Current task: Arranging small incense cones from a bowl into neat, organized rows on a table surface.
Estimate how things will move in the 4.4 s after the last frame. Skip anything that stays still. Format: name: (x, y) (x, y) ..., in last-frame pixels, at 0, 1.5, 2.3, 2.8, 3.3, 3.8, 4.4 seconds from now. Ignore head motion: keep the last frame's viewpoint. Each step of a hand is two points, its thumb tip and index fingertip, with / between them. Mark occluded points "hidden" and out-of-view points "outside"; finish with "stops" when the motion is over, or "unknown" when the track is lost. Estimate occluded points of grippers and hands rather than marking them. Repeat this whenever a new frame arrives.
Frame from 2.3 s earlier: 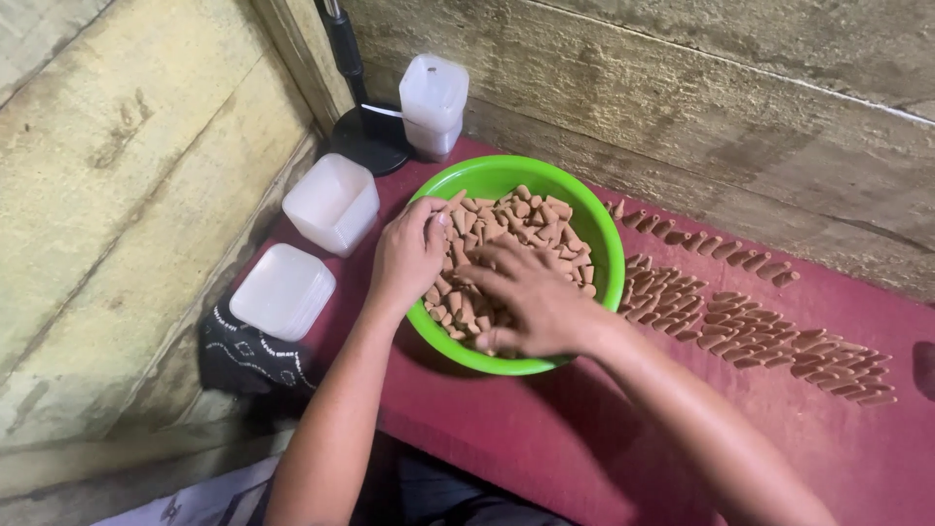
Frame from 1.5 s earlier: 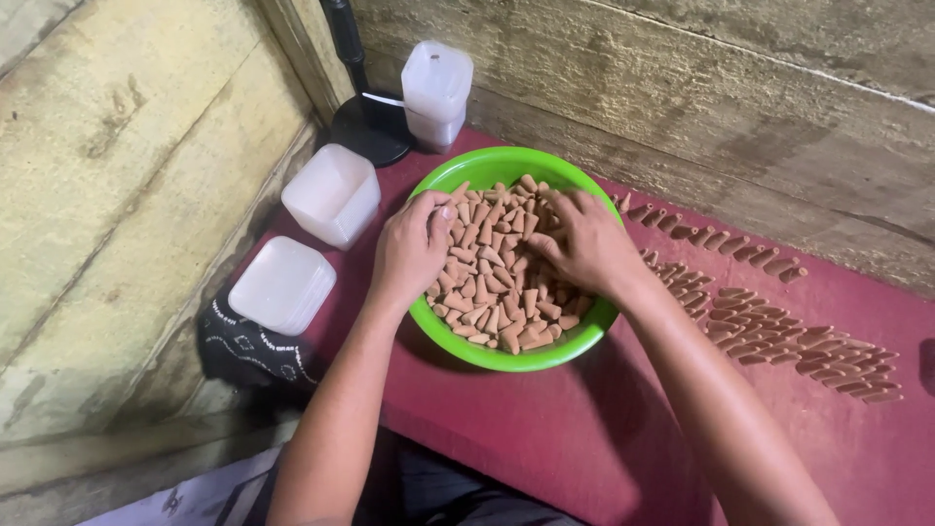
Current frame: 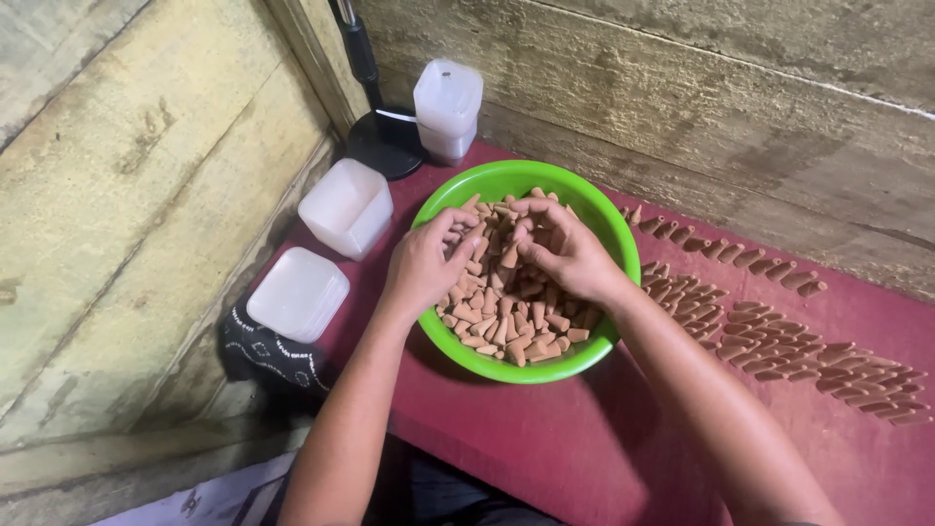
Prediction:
small tan incense cone: (476, 231) (663, 438) (801, 416) hidden hidden hidden hidden
small tan incense cone: (510, 256) (680, 421) (864, 426) (809, 391) (806, 376) (809, 382) hidden
left hand: (476, 243)/(474, 223) (661, 430)/(663, 413) (799, 418)/(805, 412) (794, 385)/(798, 376) (786, 380)/(789, 373) (782, 384)/(796, 370) (638, 425)/(657, 423)
right hand: (516, 252)/(508, 205) (674, 426)/(668, 402) (873, 435)/(877, 425) (814, 398)/(818, 388) (801, 386)/(807, 389) (803, 399)/(817, 395) (763, 371)/(756, 379)

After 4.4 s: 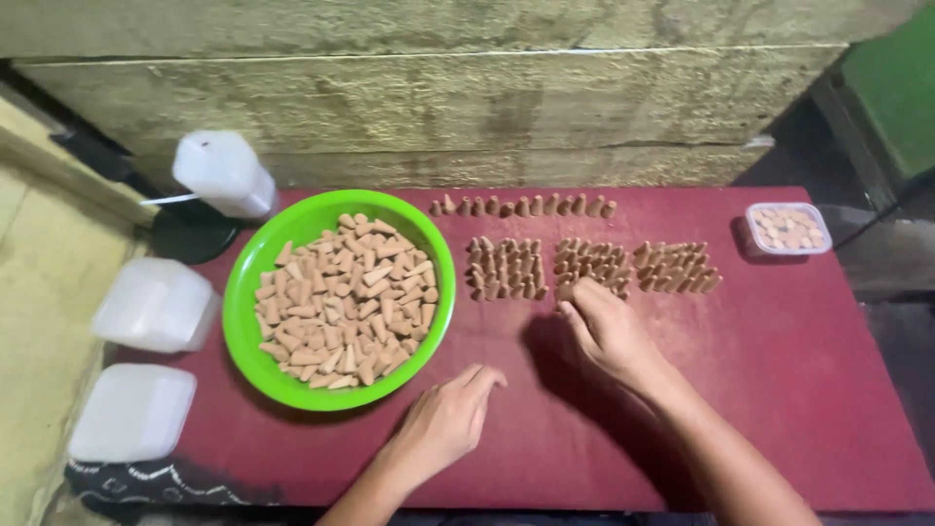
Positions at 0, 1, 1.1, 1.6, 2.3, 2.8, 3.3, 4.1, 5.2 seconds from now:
left hand: (482, 396)/(500, 386) (361, 313)/(392, 279) (361, 298)/(373, 286) (398, 290)/(410, 244) (289, 281)/(307, 274) (398, 295)/(394, 276) (313, 301)/(290, 261) (373, 376)/(397, 315) (371, 335)/(392, 310)
right hand: (562, 305)/(565, 312) (410, 369)/(406, 365) (408, 371)/(403, 367) (401, 370)/(404, 364) (401, 371)/(402, 364) (408, 371)/(403, 362) stops

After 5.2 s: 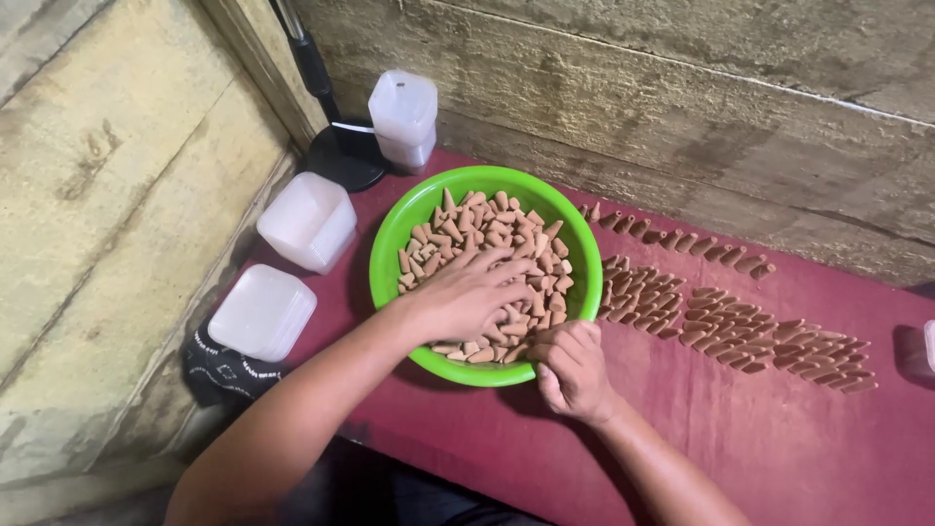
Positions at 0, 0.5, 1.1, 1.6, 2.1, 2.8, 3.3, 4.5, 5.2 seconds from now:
left hand: (503, 319)/(529, 301) (487, 293)/(490, 274) (492, 240)/(500, 236) (540, 312)/(566, 293) (473, 292)/(479, 276) (387, 269)/(381, 217) stops
right hand: (540, 370)/(527, 357) (541, 370)/(527, 357) (540, 371)/(527, 356) (540, 368)/(527, 355) (541, 368)/(529, 356) (540, 305)/(538, 288) (437, 329)/(429, 317) (460, 341)/(463, 307) (497, 232)/(500, 208)

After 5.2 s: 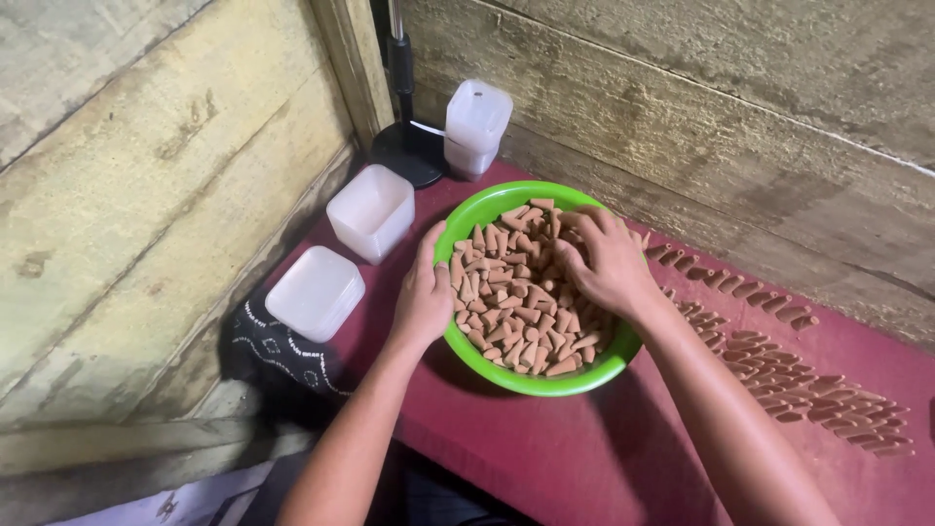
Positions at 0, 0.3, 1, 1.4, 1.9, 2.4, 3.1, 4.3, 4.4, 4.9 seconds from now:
small tan incense cone: hidden hidden hidden hidden hidden (581, 224) (604, 257) (611, 254) stops
left hand: (440, 268)/(443, 219) (438, 267)/(443, 220) (440, 268)/(447, 224) (441, 269)/(448, 225) (443, 271)/(450, 225) (443, 271)/(449, 225) (512, 237)/(515, 218) (570, 239)/(567, 236) (568, 235)/(565, 231) (589, 235)/(579, 232)
right hand: (555, 247)/(559, 225) (505, 287)/(513, 250) (479, 312)/(460, 282) (576, 245)/(582, 237) (563, 242)/(565, 233) (588, 215)/(582, 202) (616, 271)/(604, 256) (619, 267)/(609, 259) stops

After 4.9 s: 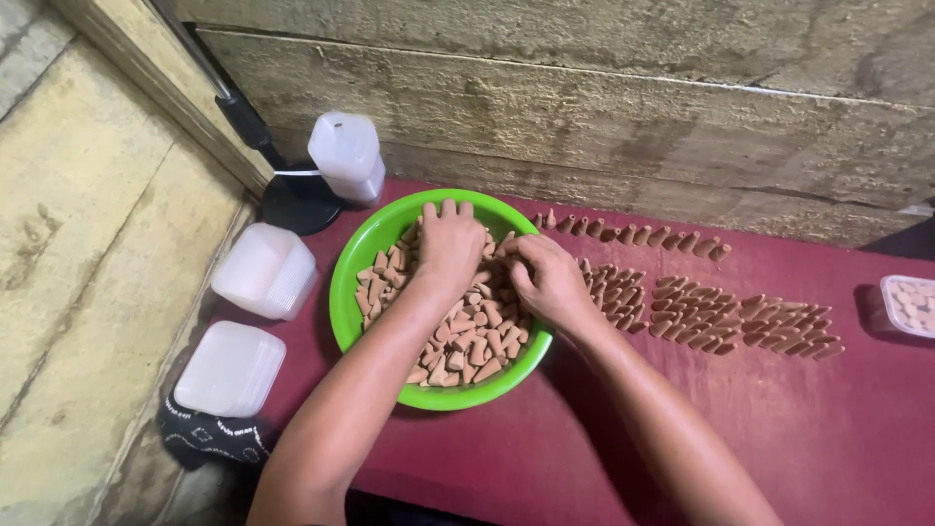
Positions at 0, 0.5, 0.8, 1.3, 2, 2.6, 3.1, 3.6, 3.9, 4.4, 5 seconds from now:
small tan incense cone: (505, 245) (508, 247) (511, 244) (506, 249) (601, 340) (747, 410) (793, 362) (772, 356) (772, 361) (771, 373) (774, 357)
small tan incense cone: hidden hidden (470, 222) (504, 257) (582, 337) (701, 401) hidden hidden hidden hidden hidden
left hand: (478, 235)/(470, 234) (464, 229)/(467, 218) (458, 233)/(462, 227) (466, 225)/(462, 227) (575, 345)/(582, 326) (706, 402)/(718, 402) (765, 355)/(760, 353) (757, 349)/(760, 350) (760, 349)/(759, 353) (761, 345)/(764, 345) (764, 346)/(766, 346)
right hand: (513, 261)/(504, 258) (513, 261)/(503, 255) (515, 257)/(505, 251) (504, 261)/(505, 251) (608, 340)/(605, 331) (739, 407)/(742, 396) (783, 360)/(791, 351) (781, 370)/(787, 360) (780, 371)/(783, 367) (778, 381)/(788, 374) (775, 364)/(781, 355)

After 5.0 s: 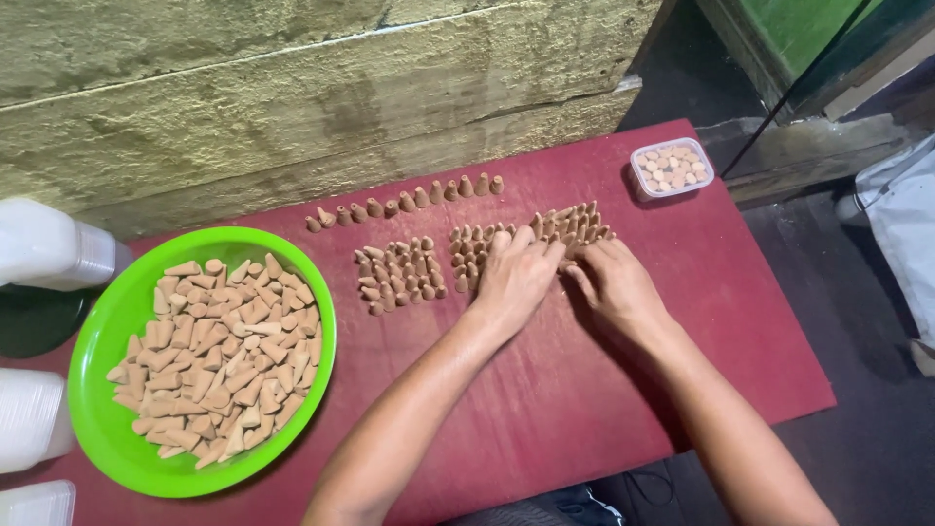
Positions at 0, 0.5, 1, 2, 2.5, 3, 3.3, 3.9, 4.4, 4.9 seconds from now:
left hand: (551, 261)/(554, 259) (552, 258)/(554, 262) (552, 260)/(555, 261) (546, 264)/(549, 263) (549, 268)/(547, 259) (494, 315)/(492, 314) (410, 415)/(409, 417) (151, 484)/(166, 492) (172, 457)/(194, 459) (174, 447)/(171, 439)
right hand: (568, 271)/(571, 261) (565, 271)/(572, 264) (566, 271)/(573, 257) (565, 276)/(574, 269) (565, 277)/(572, 269) (594, 284)/(593, 286) (485, 331)/(470, 312) (270, 298)/(277, 278) (294, 307)/(286, 291) (289, 301)/(284, 286)

